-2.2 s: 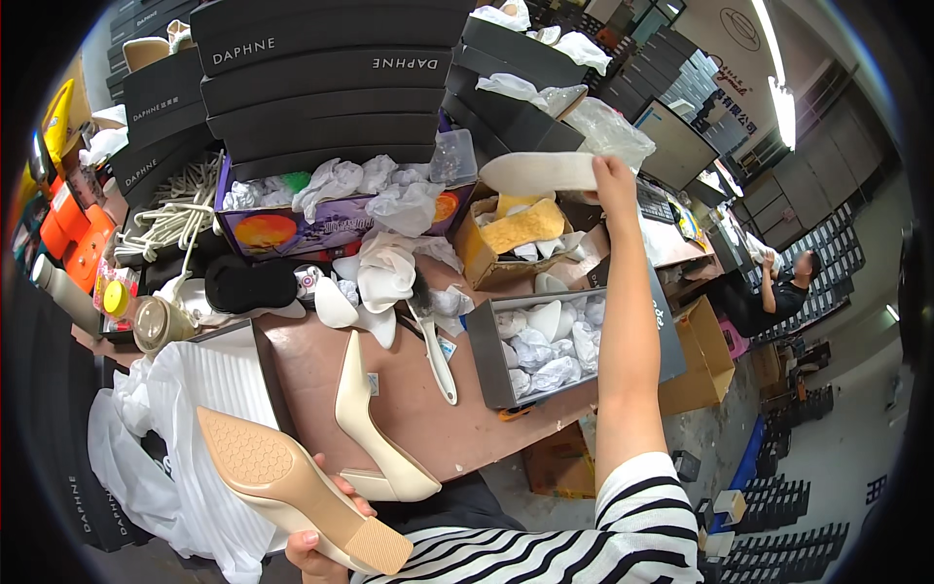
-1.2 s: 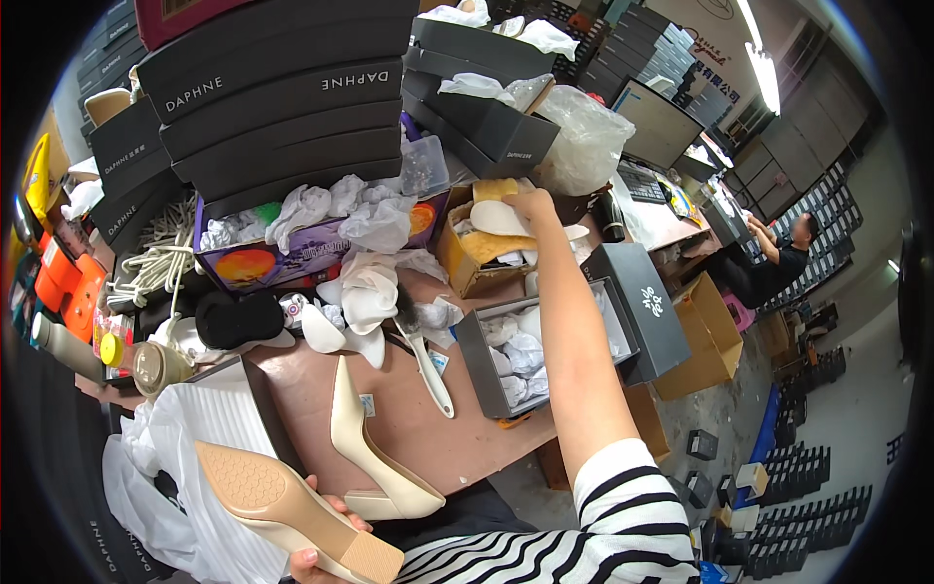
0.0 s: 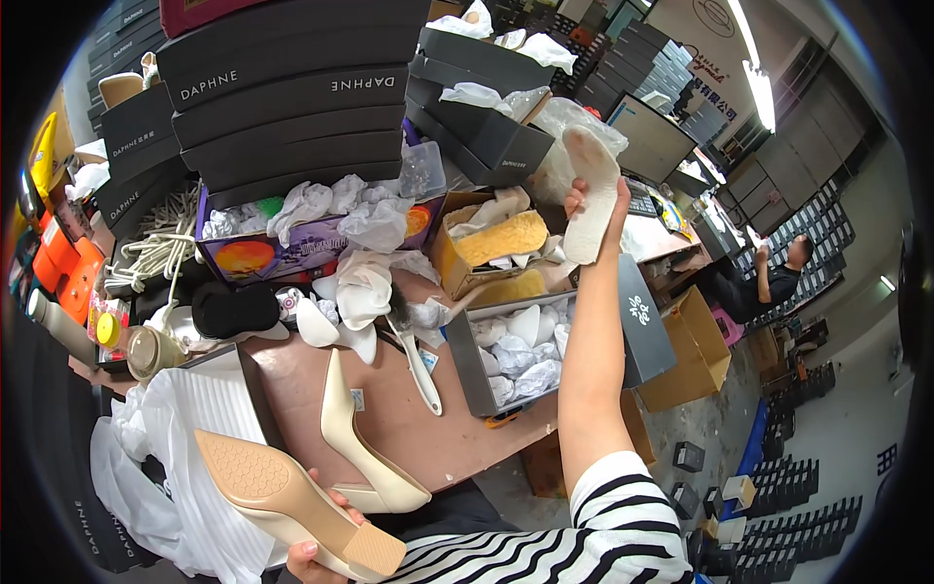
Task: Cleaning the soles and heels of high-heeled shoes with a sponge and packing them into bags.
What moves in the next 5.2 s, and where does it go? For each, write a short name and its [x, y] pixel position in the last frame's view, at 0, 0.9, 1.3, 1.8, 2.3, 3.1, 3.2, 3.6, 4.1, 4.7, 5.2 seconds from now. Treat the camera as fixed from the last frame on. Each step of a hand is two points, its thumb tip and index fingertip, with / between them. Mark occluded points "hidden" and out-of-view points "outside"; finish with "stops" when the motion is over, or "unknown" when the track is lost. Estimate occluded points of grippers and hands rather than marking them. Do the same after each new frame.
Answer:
cream high-heeled shoe: [295, 507] [347, 516] [372, 521] [294, 527] [285, 535] [292, 564] [281, 561] [249, 552] [255, 544] [221, 552] [207, 542]
stained yellow and white fleece insole (sponge): [591, 197] [422, 512] [423, 475] [393, 507] [358, 504] [404, 522] [400, 534] [359, 572] [368, 540] [173, 338] [130, 329]
black shoebox of crumpled tissue: [525, 350] [525, 350] [525, 350] [538, 346] [506, 237] [497, 226] stops
left hand: [311, 542]/[306, 473] [322, 548]/[386, 486] [359, 565]/[409, 490] [266, 554]/[294, 480] [287, 579]/[306, 491] outside/[322, 517] outside/[309, 511] outside/[289, 519] outside/[282, 511] outside/[240, 511] [185, 575]/[226, 517]
right hand: [622, 181]/[590, 170] [463, 529]/[440, 509] [426, 477]/[435, 444] [558, 399]/[551, 381] [558, 276]/[550, 264] [381, 450]/[338, 470] [369, 480]/[327, 486] [327, 554]/[295, 533] [365, 549]/[336, 508] [174, 352]/[161, 334] [116, 327]/[116, 299]

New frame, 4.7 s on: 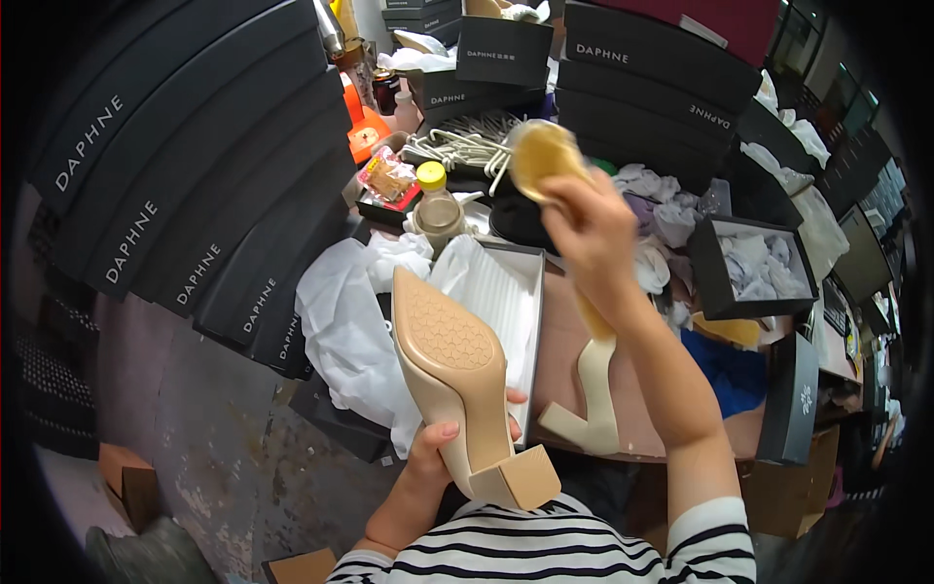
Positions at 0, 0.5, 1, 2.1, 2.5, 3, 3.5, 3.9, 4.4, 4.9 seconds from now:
cream high-heeled shoe: [464, 387] [441, 385] [460, 408] [607, 498] [591, 506] [592, 500] [581, 492] [582, 483] [605, 483] [572, 385]
stained yellow and white fleece insole (sponge): [562, 204] [445, 184] [645, 158] [672, 430] [646, 429] [647, 405] [652, 449] [657, 439] [680, 430] [640, 483]
clear bottle with yellow cap: [433, 193] [431, 181] [596, 75] [449, 189] stops
left hand: [454, 427]/[500, 365] [375, 393]/[468, 367] [400, 410]/[481, 386] [626, 452]/[637, 476] [612, 458]/[614, 484] [607, 454]/[611, 488] [599, 446]/[608, 470] [597, 449]/[607, 473] [622, 445]/[625, 471] [572, 422]/[585, 390]
right hand: [554, 215]/[553, 196] [429, 176]/[445, 155] [638, 129]/[627, 121] [676, 448]/[678, 438] [652, 445]/[655, 438] [645, 441]/[644, 436] [661, 463]/[666, 458] [655, 458]/[659, 455] [678, 437]/[680, 434] [644, 507]/[655, 492]

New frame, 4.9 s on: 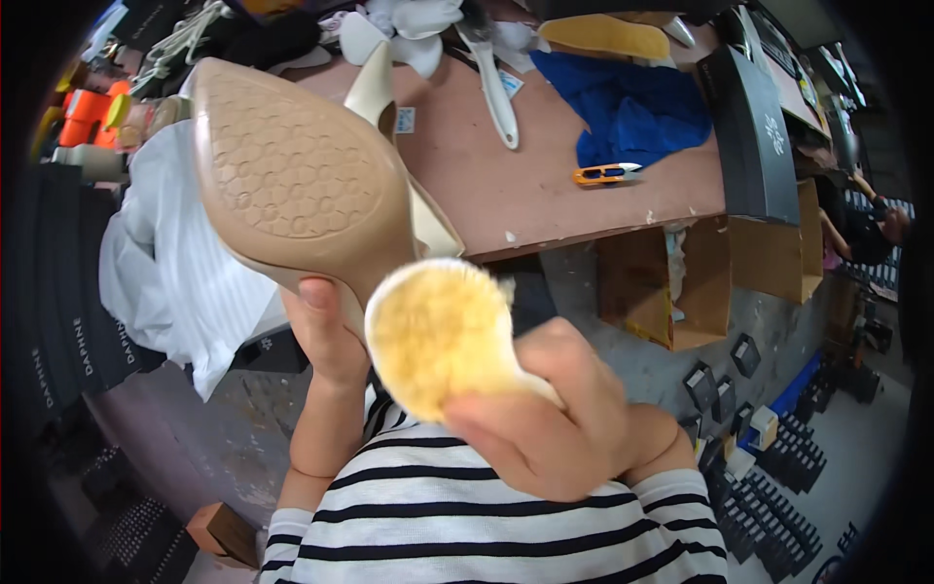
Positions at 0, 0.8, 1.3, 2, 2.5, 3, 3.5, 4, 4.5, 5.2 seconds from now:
cream high-heeled shoe: [321, 212] [186, 356] [194, 249] [247, 212] stops
cream high-heeled shoe: [397, 146] [397, 146] [397, 146] [417, 213] [364, 222] [373, 225] [375, 224] [388, 268] [409, 281] [394, 262]
stained yellow and white fleece insole (sponge): [450, 347] [439, 196] [434, 237] [494, 241] [460, 262] [475, 267] [470, 238] [546, 184] [377, 261] [434, 227]
left hand: [275, 290]/[335, 210] [237, 340]/[167, 269] [183, 241]/[161, 233] [418, 238]/[421, 214] [407, 245]/[381, 231] [414, 247]/[391, 233] [415, 245]/[389, 230] [405, 291]/[415, 255] [435, 317]/[426, 278] [421, 305]/[424, 278]
right hand: [490, 385]/[481, 365] [408, 242]/[410, 232] [404, 226]/[412, 219] [495, 247]/[497, 243] [462, 289]/[466, 275] [471, 289]/[472, 280] [469, 279]/[470, 274] [506, 199]/[507, 186] [395, 248]/[390, 237] [454, 227]/[452, 220]

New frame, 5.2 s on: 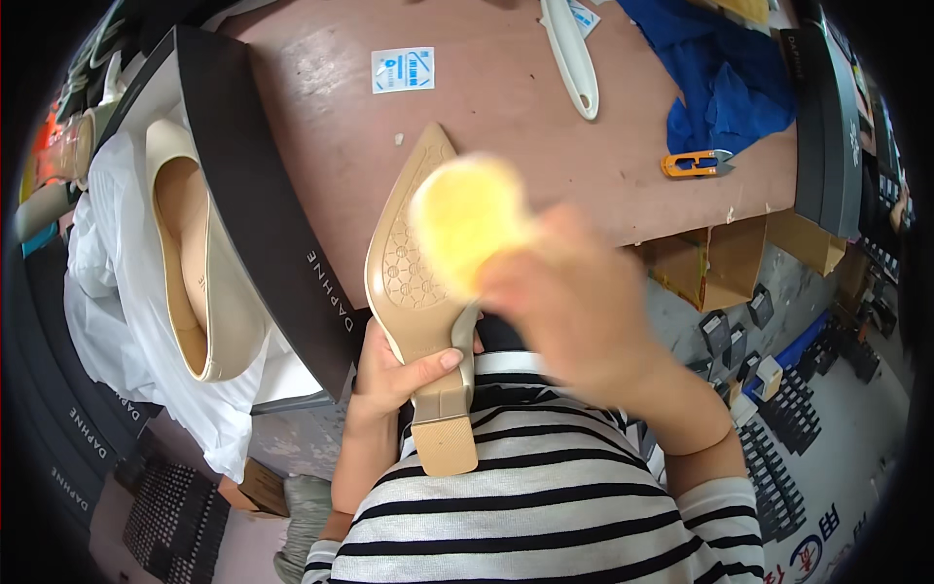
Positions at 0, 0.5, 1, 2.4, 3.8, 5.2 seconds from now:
cream high-heeled shoe: [201, 255] [201, 255] [201, 255] [185, 405] [310, 505] [441, 385]
cream high-heeled shoe: [423, 299] [424, 314] [432, 331] [577, 158] [637, 270] [649, 272]
stained yellow and white fleece insole (sponge): [474, 231] [421, 234] [646, 21] stops
left hand: [464, 351]/[461, 300] [471, 349]/[465, 303] [350, 353]/[445, 292] [192, 494]/[192, 368] [293, 565]/[282, 379] [443, 371]/[507, 400]
right hand: [517, 262]/[514, 253] [461, 214]/[468, 206] [721, 143]/[737, 41] [570, 371]/[708, 255] [668, 462]/[719, 268] [674, 383]/[645, 373]

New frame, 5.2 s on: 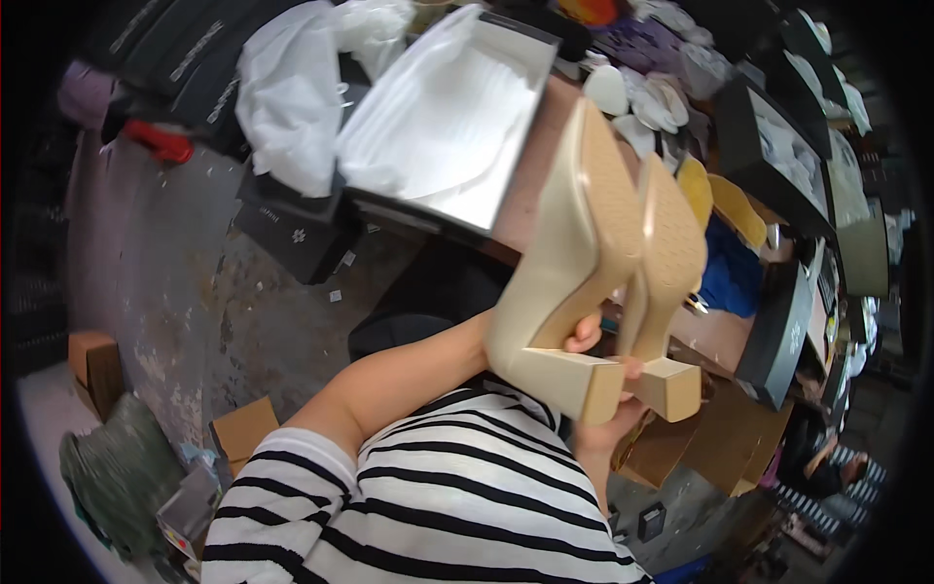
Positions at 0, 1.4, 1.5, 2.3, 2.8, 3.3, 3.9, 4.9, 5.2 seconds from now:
cream high-heeled shoe: [562, 270] [614, 158] [614, 158] [614, 158] [587, 180] [583, 187] [600, 177] stops
cream high-heeled shoe: [664, 285] [639, 209] [639, 209] [639, 209] [639, 209] [639, 209] [639, 215] stops
white toe insert: hidden [616, 76] [610, 76] [605, 150] [582, 153] [582, 158] hidden [599, 138] [599, 138]
white toe insert: hidden hidden hidden [634, 112] [626, 193] [599, 194] [604, 210] [635, 183] [608, 193]
left hand: [562, 268]/[593, 297] [569, 241]/[571, 179] [580, 262]/[593, 196] [557, 190]/[566, 173] [547, 187]/[568, 135] [538, 183]/[569, 132] [592, 203]/[607, 172] [600, 171]/[605, 148] [617, 118]/[632, 88]
right hand: [654, 381]/[641, 360] [606, 115]/[607, 89] [599, 104]/[599, 77] [650, 140]/[646, 124] [646, 206]/[652, 195] [629, 209]/[625, 186] [627, 227]/[619, 204] [658, 195]/[655, 163] [615, 199]/[618, 182]

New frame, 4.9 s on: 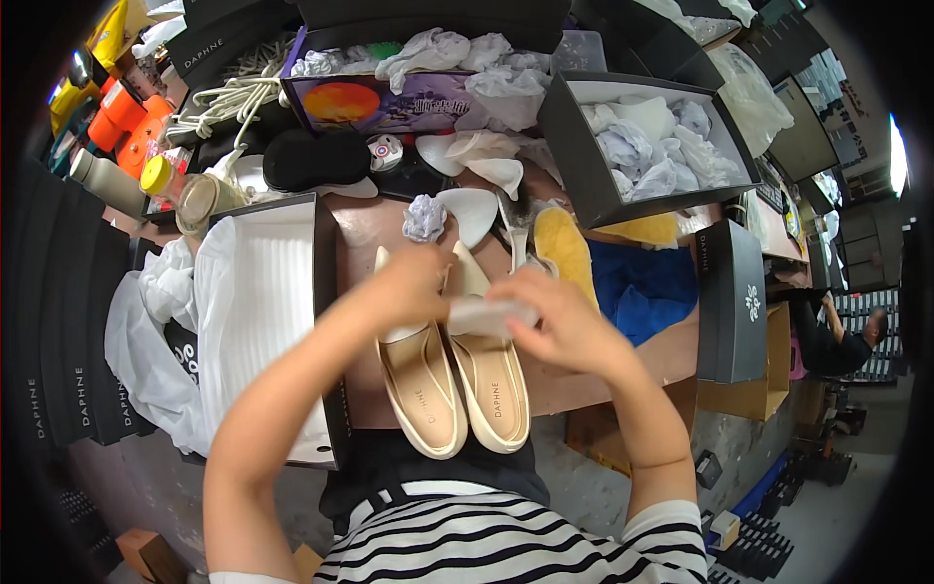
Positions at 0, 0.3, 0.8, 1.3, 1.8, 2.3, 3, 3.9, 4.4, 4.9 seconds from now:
white toe insert: [470, 213] [482, 214] [447, 270] [418, 316] [406, 314] [397, 312] [397, 312] hidden hidden hidden
crumpled tissue ball: [423, 219] [423, 219] [423, 219] [425, 227] [470, 305] [488, 313] hidden [497, 298] [497, 298] hidden
crumpled tissue ball: hidden hidden hidden hidden hidden hidden [553, 212] [425, 333] hidden hidden
left hand: [452, 304]/[452, 267] [452, 220]/[454, 175] [426, 322]/[431, 304] [414, 308]/[412, 283] [460, 321]/[471, 271] [466, 328]/[487, 279] [489, 318]/[507, 278] [396, 333]/[426, 280] [394, 334]/[419, 274] [420, 318]/[415, 282]
right hand: [512, 326]/[495, 292] [480, 325]/[472, 312] [497, 298]/[496, 286] [438, 232]/[432, 206] [494, 333]/[493, 321] [493, 328]/[504, 311] [548, 231]/[554, 207] [403, 344]/[418, 314] [411, 344]/[419, 309] [434, 303]/[437, 283]

